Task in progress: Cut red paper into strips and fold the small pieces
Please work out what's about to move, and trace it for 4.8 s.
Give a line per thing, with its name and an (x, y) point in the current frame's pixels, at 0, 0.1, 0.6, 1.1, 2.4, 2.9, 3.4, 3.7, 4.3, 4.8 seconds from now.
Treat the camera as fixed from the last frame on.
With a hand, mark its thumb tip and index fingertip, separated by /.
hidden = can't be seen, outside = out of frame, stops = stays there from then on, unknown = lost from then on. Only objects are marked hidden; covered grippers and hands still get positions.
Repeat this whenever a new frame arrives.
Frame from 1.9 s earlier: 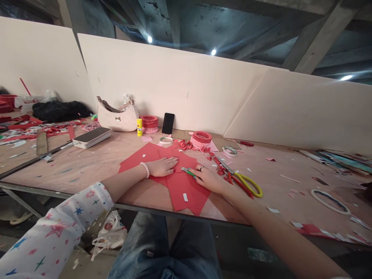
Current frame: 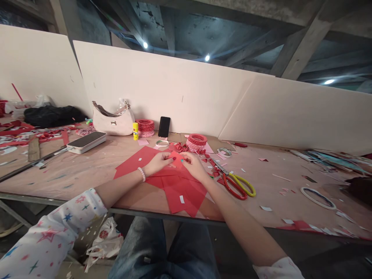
green utility knife: (195, 170) (197, 171) (209, 177) stops
small red paper strip: (177, 159) (178, 158) (179, 157) (178, 159) (176, 165) (177, 165) (177, 168) (177, 169) (175, 171) (175, 171)
left hand: (178, 159)/(178, 159) (177, 158)/(175, 162) (175, 154)/(175, 158) (177, 157)/(177, 158) (178, 159)/(175, 161) (178, 157)/(176, 161) (179, 160)/(176, 164) (178, 160)/(177, 165) (178, 164)/(177, 168) (178, 165)/(173, 171)
right hand: (183, 160)/(179, 154) (183, 162)/(179, 153) (183, 161)/(180, 152) (181, 160)/(180, 157) (178, 164)/(174, 165) (179, 163)/(176, 165) (181, 159)/(178, 159) (182, 160)/(179, 161) stops

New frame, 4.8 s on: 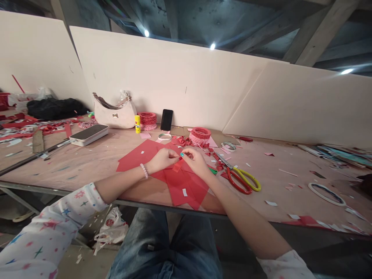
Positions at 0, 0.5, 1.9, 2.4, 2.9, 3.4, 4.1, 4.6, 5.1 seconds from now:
small red paper strip: (177, 164) (184, 159) (181, 155) stops
left hand: (181, 158)/(176, 164) (182, 159)/(177, 166) (173, 159)/(174, 160) (173, 157)/(173, 159) (173, 155)/(177, 156) (176, 158)/(181, 157) (178, 159)/(181, 160) (178, 158)/(179, 162) (177, 157)/(177, 160)
right hand: (183, 154)/(181, 155) (189, 150)/(187, 151) (188, 158)/(190, 162) (186, 157)/(187, 159) (187, 155)/(182, 155) stops

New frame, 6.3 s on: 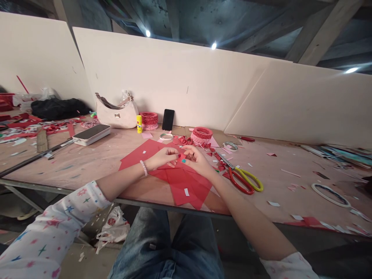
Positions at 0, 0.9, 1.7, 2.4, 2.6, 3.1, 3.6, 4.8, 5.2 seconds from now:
small red paper strip: (181, 158) (182, 156) (181, 161) (181, 162) (181, 162) (181, 162) (181, 164) (182, 166) (182, 153)
left hand: (182, 156)/(180, 159) (180, 158)/(179, 160) (181, 157)/(181, 159) (181, 158)/(178, 162) (181, 157)/(178, 161) (180, 158)/(179, 162) (179, 161)/(177, 164) (180, 165)/(178, 167) (181, 155)/(180, 159)
right hand: (183, 159)/(181, 149) (186, 155)/(183, 152) (188, 158)/(184, 158) (186, 159)/(184, 158) (186, 159)/(184, 157) (186, 159)/(184, 158) (186, 160)/(183, 157) (187, 157)/(181, 154) (185, 159)/(180, 156)

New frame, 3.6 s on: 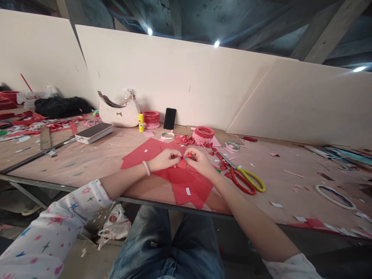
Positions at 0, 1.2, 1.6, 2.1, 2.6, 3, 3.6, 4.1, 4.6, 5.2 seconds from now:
small red paper strip: (183, 163) (184, 165) (184, 152) stops

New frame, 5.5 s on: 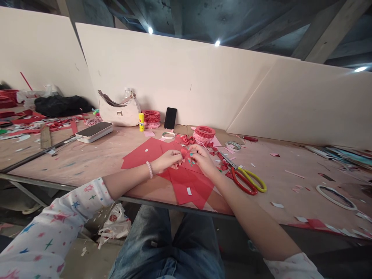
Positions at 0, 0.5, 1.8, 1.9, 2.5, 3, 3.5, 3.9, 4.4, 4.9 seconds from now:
left hand: (182, 160)/(182, 162) (181, 154)/(178, 160) (181, 154)/(177, 158) (181, 154)/(177, 158) (182, 155)/(180, 161) (183, 152)/(178, 158) (182, 158)/(179, 162) (186, 161)/(184, 163) (188, 154)/(185, 155) (188, 156)/(183, 158)
right hand: (191, 156)/(188, 151) (189, 156)/(182, 155) (188, 157)/(183, 158) (188, 158)/(183, 158) (185, 157)/(183, 162) (189, 156)/(186, 156) (188, 157)/(186, 156) (188, 157)/(186, 156) (187, 159)/(184, 151) (190, 156)/(186, 150)

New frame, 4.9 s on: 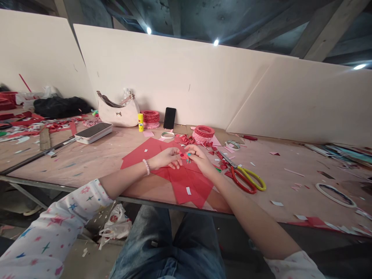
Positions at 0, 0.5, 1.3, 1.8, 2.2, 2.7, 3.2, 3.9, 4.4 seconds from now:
right hand: (189, 155)/(185, 150) (187, 155)/(185, 149) (187, 154)/(186, 157) (188, 153)/(186, 156) (187, 153)/(185, 155) (190, 154)/(186, 153) (189, 157)/(182, 157) stops

